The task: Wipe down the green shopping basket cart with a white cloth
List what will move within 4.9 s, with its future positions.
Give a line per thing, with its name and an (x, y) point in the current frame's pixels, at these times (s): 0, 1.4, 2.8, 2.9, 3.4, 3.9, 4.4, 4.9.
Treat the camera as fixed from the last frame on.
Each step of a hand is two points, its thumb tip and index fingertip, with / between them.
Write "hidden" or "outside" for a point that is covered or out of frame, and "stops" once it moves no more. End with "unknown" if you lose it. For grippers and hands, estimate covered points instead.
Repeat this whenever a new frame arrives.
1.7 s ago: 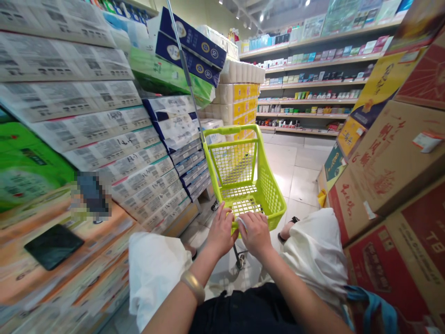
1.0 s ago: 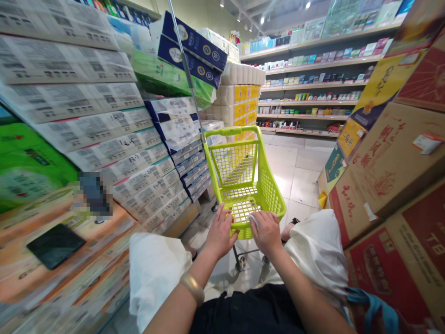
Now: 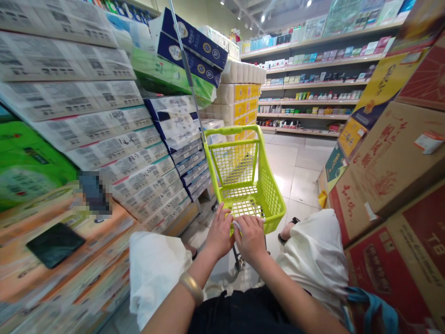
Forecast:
white cloth: (236, 225) (254, 219) (259, 216) (243, 222) (258, 218) (255, 219) (248, 221) (255, 223)
left hand: (235, 229)/(236, 222) (233, 231)/(233, 225) (233, 231)/(233, 225) (234, 231)/(233, 225) (231, 232)/(232, 226) (231, 232)/(231, 227) (231, 232)/(230, 227) (222, 224)/(225, 225)
right hand: (237, 223)/(236, 223) (252, 215)/(250, 216) (255, 214)/(254, 215) (246, 217)/(245, 219) (254, 215)/(253, 216) (252, 218)/(250, 218) (247, 219)/(246, 222) (253, 221)/(252, 224)

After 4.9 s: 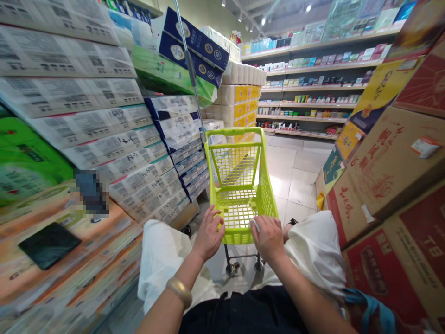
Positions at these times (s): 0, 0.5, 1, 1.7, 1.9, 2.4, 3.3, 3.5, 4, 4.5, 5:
white cloth: (255, 225) (238, 241) (250, 254) (257, 244) (261, 221) (257, 228) (251, 251) (254, 230) (257, 222) (254, 240) (251, 248)
left hand: (222, 225)/(224, 226) (200, 225)/(210, 209) (238, 234)/(241, 233) (236, 239)/(232, 250) (236, 240)/(231, 251) (234, 240)/(230, 251) (231, 242)/(227, 253) (231, 241)/(227, 253) (231, 241)/(227, 254) stops
right hand: (253, 222)/(252, 225) (236, 241)/(234, 239) (245, 253)/(242, 254) (250, 240)/(248, 244) (256, 222)/(252, 224) (252, 228)/(249, 230) (249, 249)/(244, 249) (251, 230)/(248, 233) (252, 223)/(251, 225) (248, 238)/(247, 241) (247, 244)/(246, 247)

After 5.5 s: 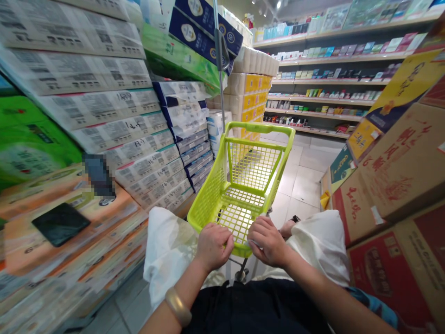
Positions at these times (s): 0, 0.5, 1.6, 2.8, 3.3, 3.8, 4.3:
white cloth: (254, 243) (253, 244) (255, 212) (258, 198) (256, 198) stops
left hand: (232, 235)/(228, 247) (232, 234)/(227, 246) (222, 231)/(217, 242) (233, 233)/(233, 224) (227, 228)/(227, 225) stops
right hand: (250, 240)/(249, 243) (249, 239)/(249, 243) (252, 210)/(251, 216) (254, 198)/(251, 200) (251, 196)/(249, 198) stops

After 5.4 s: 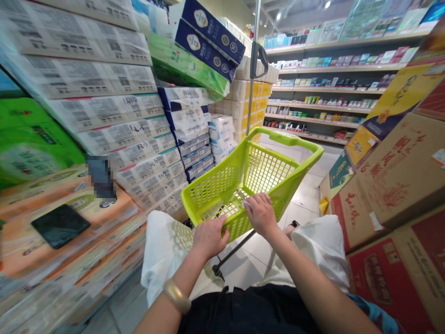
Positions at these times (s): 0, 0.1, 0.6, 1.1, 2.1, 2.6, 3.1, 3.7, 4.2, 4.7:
left hand: (226, 229)/(225, 226) (226, 229)/(225, 226) (225, 229)/(225, 226) (225, 228)/(224, 225) (222, 225)/(221, 223) (221, 226)/(220, 224) (220, 226)/(219, 225) (220, 225)/(219, 224) (221, 224)/(220, 223) (219, 222)/(217, 223)
right hand: (243, 204)/(243, 206) (239, 208)/(238, 210) (242, 204)/(241, 207) (240, 204)/(240, 208) (244, 198)/(245, 202) (248, 196)/(249, 200) (244, 200)/(245, 203) (246, 198)/(247, 201) (243, 202)/(243, 204) (238, 204)/(238, 205)

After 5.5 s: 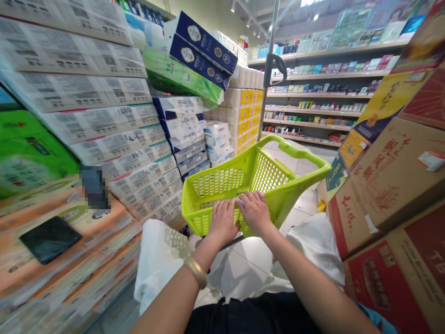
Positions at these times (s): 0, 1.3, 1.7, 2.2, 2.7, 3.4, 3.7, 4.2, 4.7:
white cloth: (240, 201) (261, 195) (245, 199) (243, 199) (242, 199) (241, 203) (274, 189) (288, 187) (269, 194)
left hand: (236, 222)/(236, 199) (234, 223)/(237, 202) (233, 224)/(236, 202) (234, 224)/(236, 202) (233, 224)/(236, 202) (232, 225)/(235, 203) (231, 223)/(234, 202) (224, 216)/(229, 198) (261, 219)/(264, 190)
right hand: (239, 199)/(241, 201) (258, 193)/(258, 194) (245, 199)/(245, 200) (245, 199)/(244, 201) (243, 199)/(244, 201) (240, 201)/(240, 202) (270, 188)/(271, 189) (284, 185)/(284, 186) (269, 193)/(268, 192)

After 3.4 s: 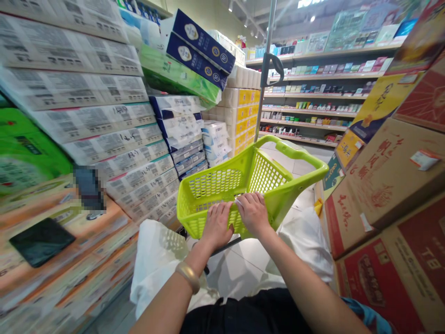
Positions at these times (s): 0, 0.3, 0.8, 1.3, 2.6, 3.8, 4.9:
white cloth: (238, 203) (271, 189) (285, 187) (267, 194) (274, 195) (288, 189) (279, 206)
left hand: (229, 225)/(232, 203) (228, 223)/(232, 202) (221, 216)/(227, 198) (258, 219)/(262, 190) (254, 223)/(262, 194) (253, 223)/(259, 196) (238, 214)/(237, 192)
right hand: (237, 201)/(237, 203) (267, 188)/(268, 189) (281, 185)/(281, 186) (266, 193)/(265, 192) (274, 194)/(272, 191) (286, 187)/(284, 186) (276, 206)/(272, 201)

